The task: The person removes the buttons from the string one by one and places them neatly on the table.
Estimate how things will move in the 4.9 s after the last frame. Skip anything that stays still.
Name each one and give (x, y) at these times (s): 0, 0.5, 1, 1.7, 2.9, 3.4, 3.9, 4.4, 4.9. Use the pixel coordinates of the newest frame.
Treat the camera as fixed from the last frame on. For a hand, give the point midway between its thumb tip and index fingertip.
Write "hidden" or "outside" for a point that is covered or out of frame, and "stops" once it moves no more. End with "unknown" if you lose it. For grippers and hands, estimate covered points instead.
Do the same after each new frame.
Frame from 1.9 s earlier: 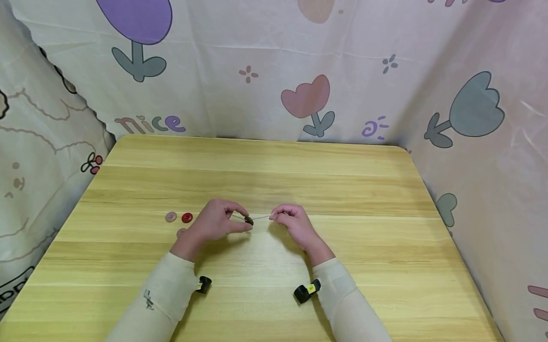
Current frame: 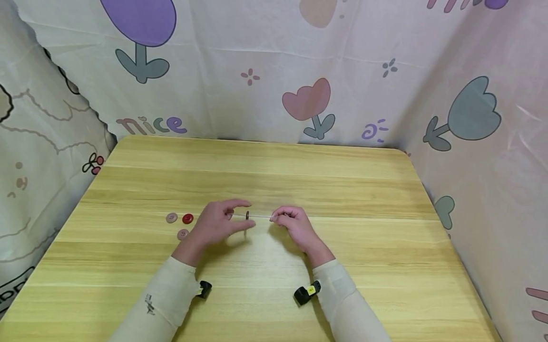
dark brown button: (247, 216) (243, 216) (235, 213) hidden (188, 214) (175, 218) (163, 229) stops
thin white string: (240, 217) (238, 216) (245, 215) (241, 215) (232, 216) (235, 227) stops
left hand: (246, 215) (243, 220) (234, 217) (219, 214) (188, 215) (169, 222) (162, 231) (165, 234) (166, 233)

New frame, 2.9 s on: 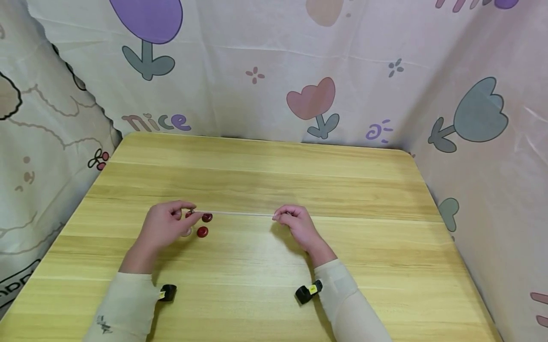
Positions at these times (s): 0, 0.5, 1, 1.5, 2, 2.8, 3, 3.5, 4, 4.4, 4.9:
dark brown button: (192, 211) (178, 215) (167, 226) (170, 228) stops
thin white string: (235, 214) (238, 225) (238, 226) (238, 225) (238, 225) (238, 225) (238, 225) (239, 226) (238, 226) (240, 225) (268, 217)
left hand: (192, 213) (173, 218) (165, 228) (168, 230) (169, 230) (161, 234) (161, 234) (195, 212) (224, 201) (243, 207) (259, 219)

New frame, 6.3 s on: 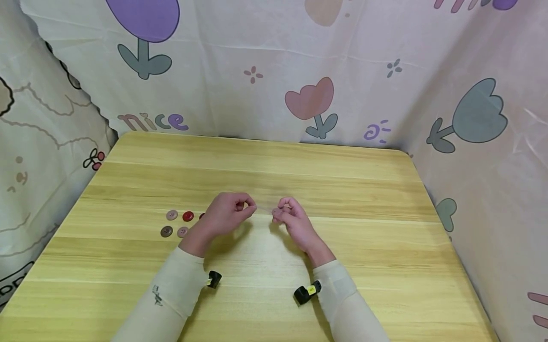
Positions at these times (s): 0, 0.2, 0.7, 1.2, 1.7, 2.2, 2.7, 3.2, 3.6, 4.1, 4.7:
pale pink button: (275, 212) (273, 212) (269, 210) (268, 212) (268, 213) (272, 213) (273, 212) (273, 213) (272, 212) (269, 212) (255, 211)
left hand: (249, 211) (250, 210) (250, 209) (252, 211) (247, 206) (249, 201) (252, 210) (259, 210) (267, 216) (266, 217) (249, 214)

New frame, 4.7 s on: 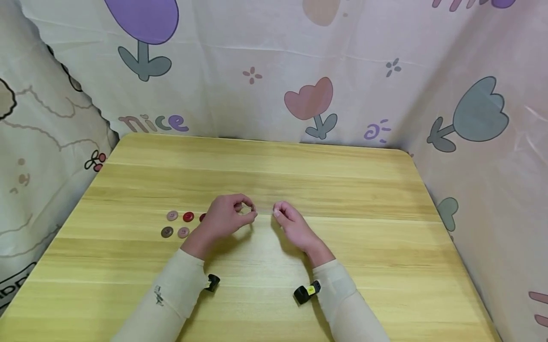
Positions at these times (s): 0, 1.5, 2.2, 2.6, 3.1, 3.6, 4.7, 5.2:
pale pink button: (254, 211) (201, 202) (181, 200) (172, 202) (165, 202) (174, 220) (194, 247) (196, 248)
thin white string: (264, 211) (237, 206) (230, 206) (226, 206) (231, 214) stops
left hand: (249, 214) (196, 207) (174, 204) (166, 204) (159, 206) (169, 223) (187, 251) (190, 253)

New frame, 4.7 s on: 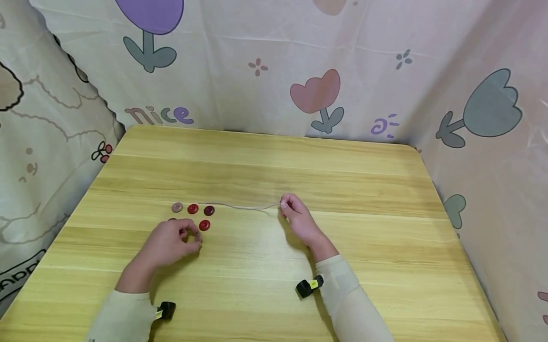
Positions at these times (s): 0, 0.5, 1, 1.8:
thin white string: (237, 207) (237, 207) (238, 208) (263, 213)
left hand: (191, 244) (194, 245) (194, 243) (203, 220)
right hand: (276, 206) (277, 206) (278, 206) (305, 217)

